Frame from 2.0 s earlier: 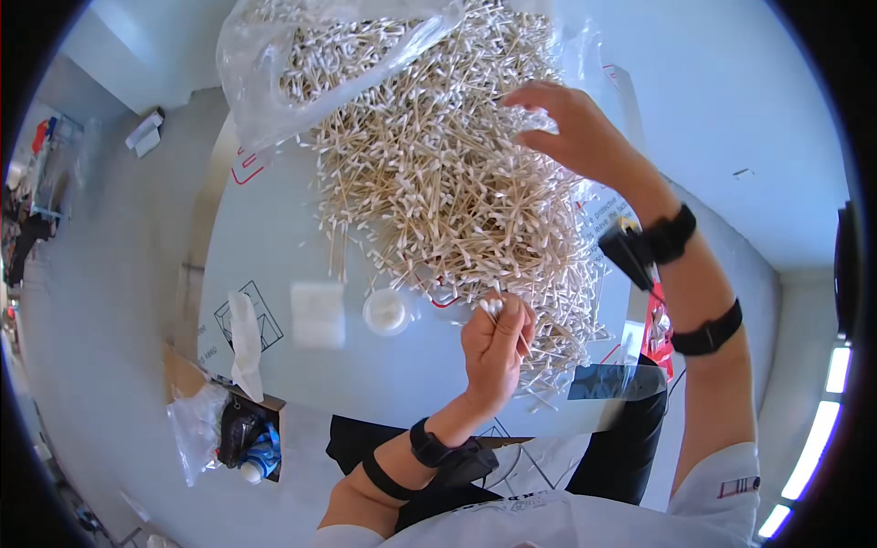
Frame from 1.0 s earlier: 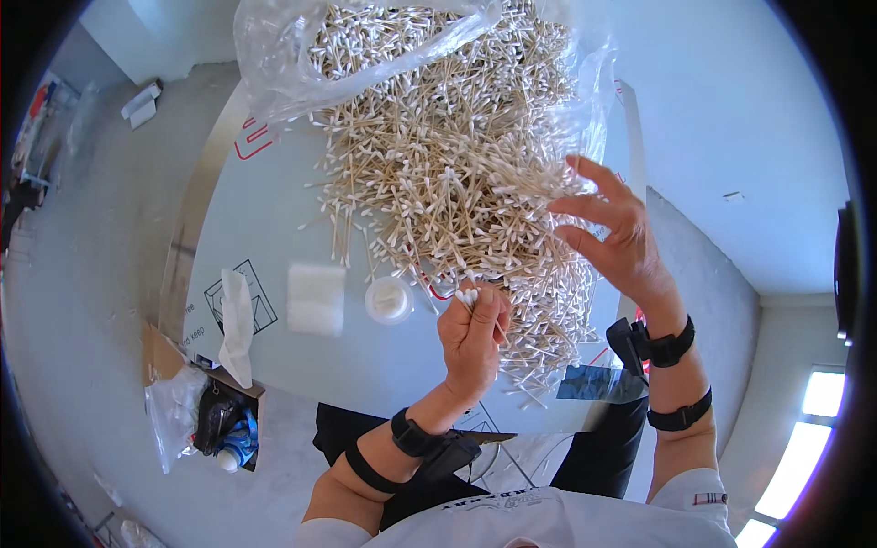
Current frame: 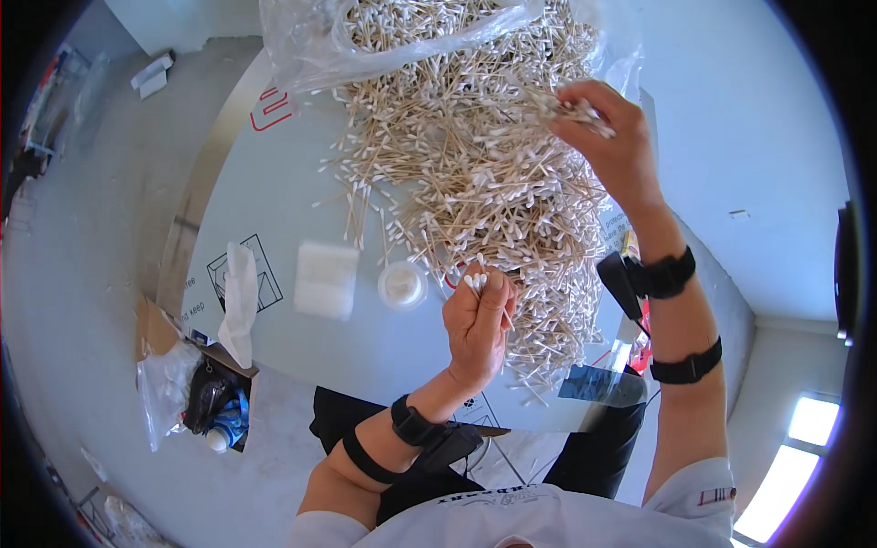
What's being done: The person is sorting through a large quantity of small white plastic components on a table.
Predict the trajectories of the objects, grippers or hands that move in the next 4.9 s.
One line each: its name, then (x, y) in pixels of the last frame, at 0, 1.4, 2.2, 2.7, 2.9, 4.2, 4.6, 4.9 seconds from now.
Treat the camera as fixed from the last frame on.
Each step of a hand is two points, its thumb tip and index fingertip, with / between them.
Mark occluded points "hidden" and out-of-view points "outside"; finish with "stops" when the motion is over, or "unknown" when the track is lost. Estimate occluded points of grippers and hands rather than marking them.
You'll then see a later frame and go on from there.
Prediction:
small bundle of cotton swabs: (477, 284) (469, 272) (476, 264) (476, 267) (477, 268) (479, 271) (474, 269) (466, 267)
left hand: (495, 275)/(507, 296) (486, 263)/(500, 286) (491, 259)/(505, 283) (491, 259)/(506, 285) (492, 260)/(506, 288) (492, 265)/(506, 290) (492, 265)/(502, 289) (483, 261)/(494, 289)
right hand: (561, 130)/(563, 107) (554, 206)/(556, 178) (429, 112)/(424, 101) (535, 191)/(527, 166) (537, 204)/(522, 173) (481, 88)/(464, 77) (437, 67)/(447, 63) (464, 63)/(461, 74)

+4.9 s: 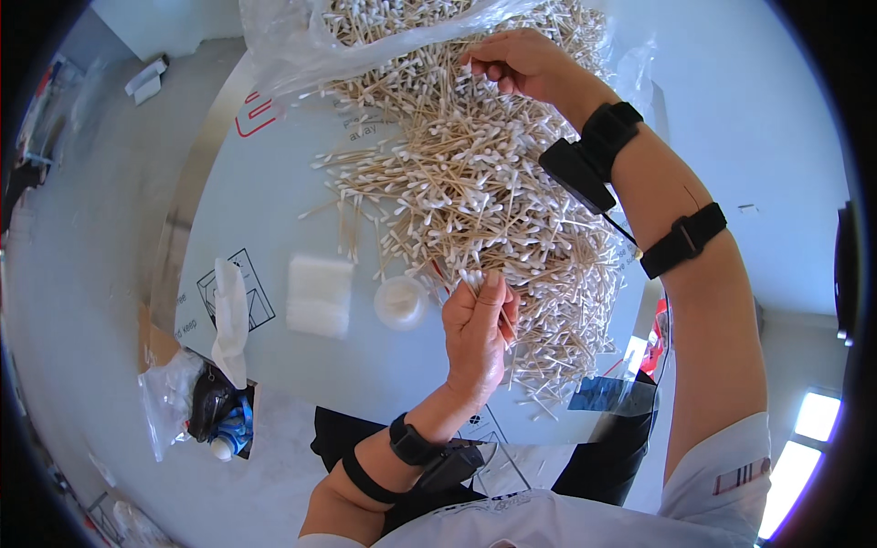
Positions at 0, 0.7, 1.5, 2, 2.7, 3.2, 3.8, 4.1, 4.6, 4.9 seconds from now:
large pile of cotton swabs: (476, 167) (476, 167) (485, 165) (498, 163) (468, 166) (485, 162) (471, 164) (473, 164) (498, 161) (479, 166)
left hand: (493, 274)/(505, 304) (489, 265)/(514, 276) (480, 269)/(495, 289) (479, 264)/(505, 271) (480, 268)/(507, 278) (482, 267)/(504, 283) stops
right hand: (468, 53)/(465, 64) (533, 297)/(538, 301) (525, 157)/(538, 134) (495, 209)/(498, 128) (504, 83)/(496, 41) (558, 128)/(550, 110) (564, 74)/(588, 40) (570, 67)/(575, 62) (596, 105)/(593, 82) (536, 74)/(546, 71)

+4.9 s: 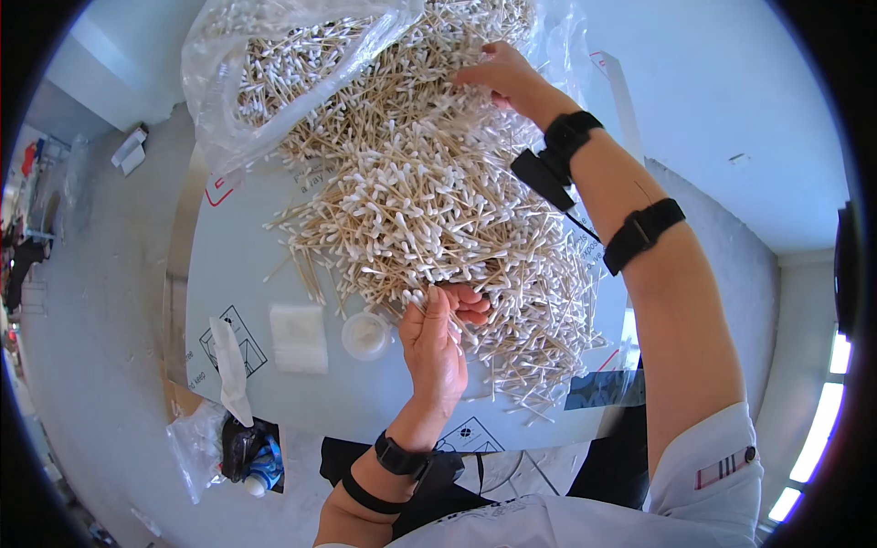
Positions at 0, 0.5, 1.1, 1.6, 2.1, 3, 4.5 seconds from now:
right hand: (463, 83)/(475, 76) (492, 76)/(493, 59) (463, 284)/(441, 217) (521, 155)/(522, 125) (483, 158)/(480, 123) (479, 76)/(492, 34) (485, 25)/(492, 17)

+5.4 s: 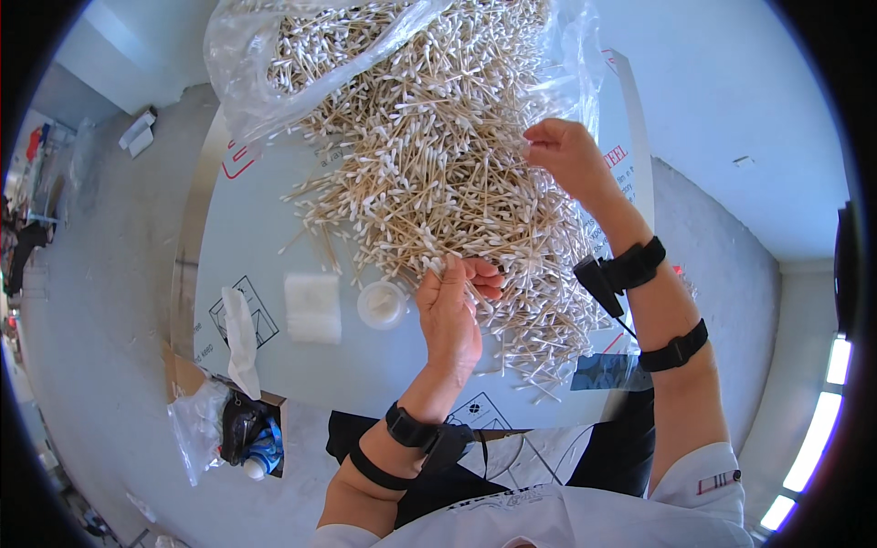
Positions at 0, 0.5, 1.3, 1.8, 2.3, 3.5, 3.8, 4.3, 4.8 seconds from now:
left hand: (451, 259)/(472, 274) (452, 260)/(474, 273) (453, 258)/(471, 275) (453, 257)/(470, 274) (434, 270)/(453, 286) (447, 267)/(462, 285) (447, 263)/(462, 282) (452, 264)/(466, 284) (452, 260)/(477, 269)
right hand: (522, 148)/(529, 136) (489, 210)/(496, 136) (482, 81)/(503, 48) (504, 85)/(497, 58) (438, 230)/(393, 180) (421, 156)/(393, 126) (510, 84)/(516, 81) (481, 21)/(487, 21) (527, 176)/(523, 187)

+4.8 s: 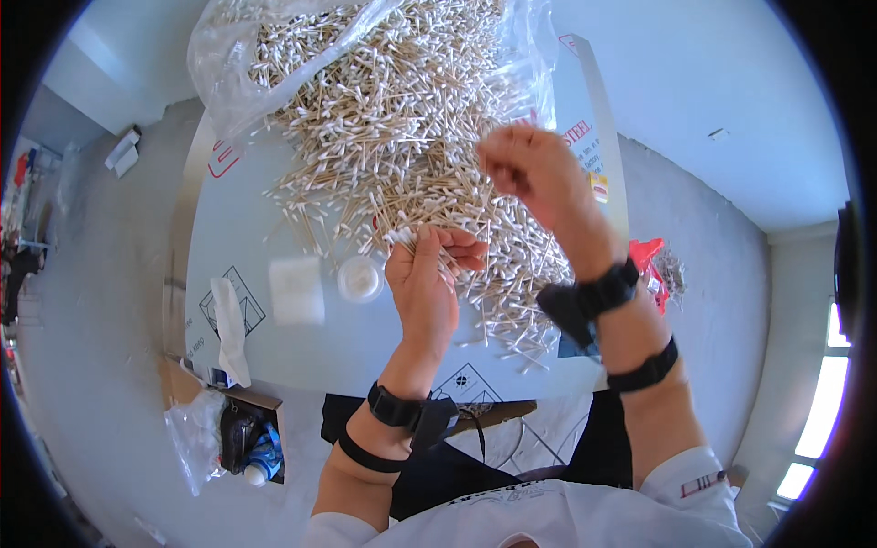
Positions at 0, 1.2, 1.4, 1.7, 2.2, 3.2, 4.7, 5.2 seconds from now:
small bundle of cotton swabs: (410, 240) (418, 245) (424, 246) (444, 246) (469, 258) (429, 242) hidden hidden
left hand: (424, 229)/(450, 236) (424, 242)/(445, 257) (433, 243)/(452, 256) (452, 244)/(471, 262) (481, 254)/(492, 291) (444, 237)/(462, 251) unknown
right hand: (487, 144)/(486, 155) (487, 214)/(498, 171) (485, 188)/(498, 182) (475, 120)/(471, 121) (493, 155)/(496, 158) (517, 196)/(507, 208) (494, 157)/(504, 143) (454, 161)/(468, 151)

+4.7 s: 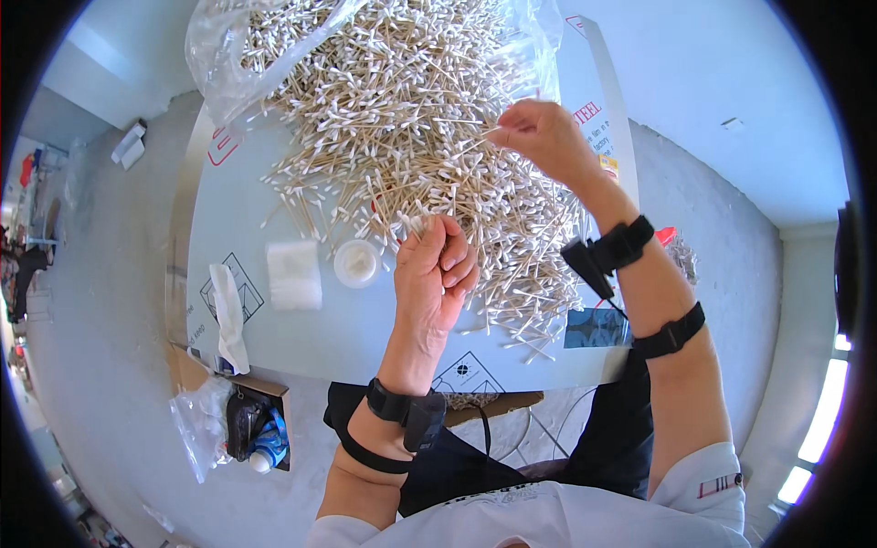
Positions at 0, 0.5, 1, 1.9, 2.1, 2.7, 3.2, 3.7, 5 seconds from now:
small bundle of cotton swabs: hidden hidden (415, 223) (415, 224) (419, 221) (456, 313) (495, 423) (493, 390) hidden
large pile of cotton swabs: (418, 126) (415, 126) (411, 130) (408, 129) (414, 141) (414, 141) (414, 141) (414, 141) (350, 148)
single cotton swab: hidden hidden hidden hidden hidden (557, 342) (592, 358) (633, 341) (602, 232)
right hand: (492, 137)/(503, 123) (451, 142)/(466, 132) (486, 78)/(500, 72) (454, 57)/(469, 36) (459, 23)/(478, 10) (573, 342)/(567, 341) (594, 355)/(585, 359) (622, 355)/(614, 360) (609, 232)/(603, 239)

